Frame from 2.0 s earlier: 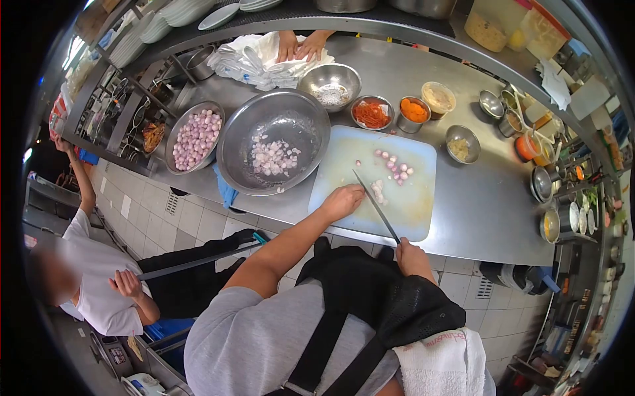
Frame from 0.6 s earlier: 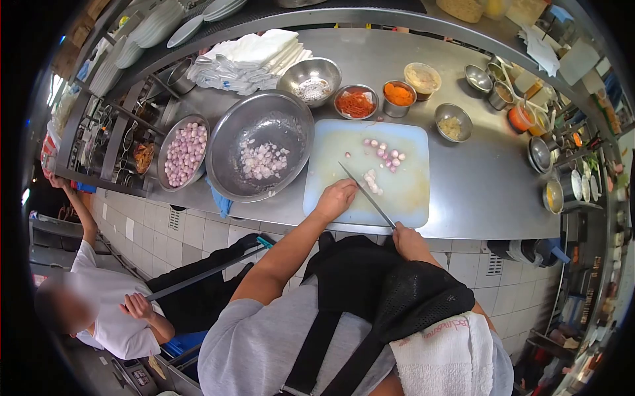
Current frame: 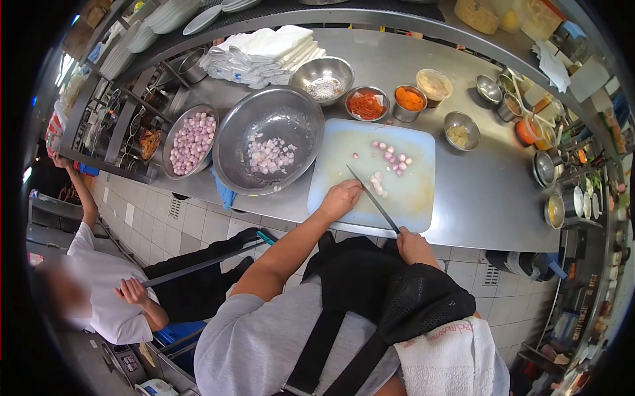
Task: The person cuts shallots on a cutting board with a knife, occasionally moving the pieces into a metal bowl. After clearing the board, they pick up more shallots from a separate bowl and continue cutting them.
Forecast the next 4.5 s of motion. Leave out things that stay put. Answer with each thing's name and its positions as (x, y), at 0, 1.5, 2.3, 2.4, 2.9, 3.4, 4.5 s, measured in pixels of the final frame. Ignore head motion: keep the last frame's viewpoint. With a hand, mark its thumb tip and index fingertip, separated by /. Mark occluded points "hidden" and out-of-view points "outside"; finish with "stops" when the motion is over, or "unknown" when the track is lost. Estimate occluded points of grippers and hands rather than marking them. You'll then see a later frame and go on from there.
kitchen knife: (375, 202) (388, 215) (379, 206) (378, 206) (378, 206) (377, 205) (385, 196)
peeled shallot: (355, 155) (349, 177) (360, 185) (360, 185) (359, 185) (361, 186) (363, 188)
left hand: (360, 191)/(360, 191) (350, 181)/(351, 173) (359, 189)/(360, 189) (358, 189)/(360, 188) (358, 189)/(360, 187) (359, 189)/(360, 187) (357, 184)/(360, 182)
right hand: (398, 234)/(401, 232) (406, 250)/(408, 250) (403, 240)/(407, 237) (400, 239)/(404, 236) (401, 240)/(404, 237) (400, 241)/(403, 239) (402, 232)/(404, 235)

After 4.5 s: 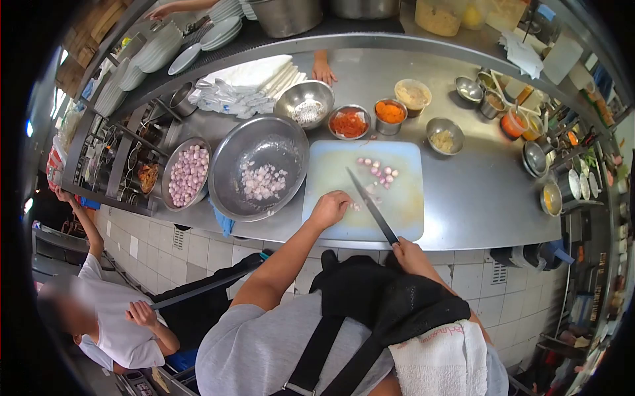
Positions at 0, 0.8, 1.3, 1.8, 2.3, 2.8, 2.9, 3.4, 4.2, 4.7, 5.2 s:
kitchen knife: (374, 210) (378, 222) (369, 223) (365, 221) (373, 215) (372, 221) (366, 217) stops

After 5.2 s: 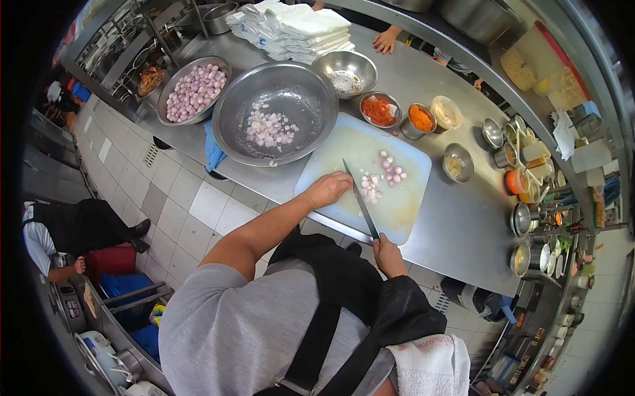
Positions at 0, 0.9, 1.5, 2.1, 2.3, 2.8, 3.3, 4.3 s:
left hand: (348, 188)/(350, 186) (349, 190)/(351, 188) (349, 189)/(352, 188) (347, 188)/(351, 187) (347, 188)/(351, 187) (347, 188)/(351, 187) (345, 188)/(350, 187) (342, 179)/(344, 169)

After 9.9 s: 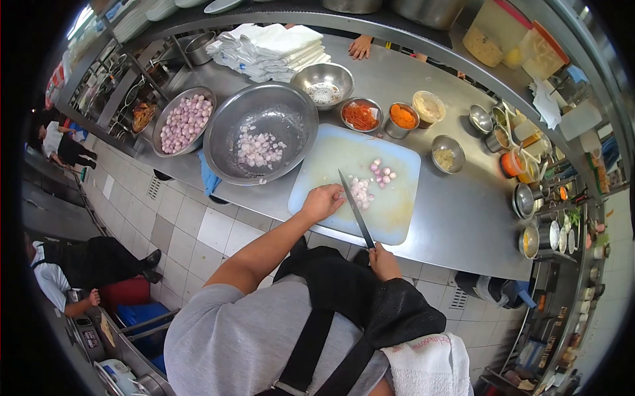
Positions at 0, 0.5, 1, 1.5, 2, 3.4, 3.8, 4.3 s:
kitchen knife: (356, 212) (355, 212) (359, 217) (356, 210) (354, 210) (359, 219) (353, 203) (367, 205)
left hand: (342, 200)/(341, 190) (339, 200)/(341, 195) (338, 196)/(342, 195) (336, 195)/(342, 195) (338, 194)/(342, 194) (337, 196)/(340, 195) (336, 202)/(343, 196) (387, 234)/(396, 222)
right hand: (370, 248)/(375, 248) (368, 249)/(373, 248) (377, 252)/(382, 252) (375, 244)/(379, 242) (373, 244)/(378, 243) (379, 253)/(384, 253) (370, 237)/(375, 234) (394, 248)/(406, 232)

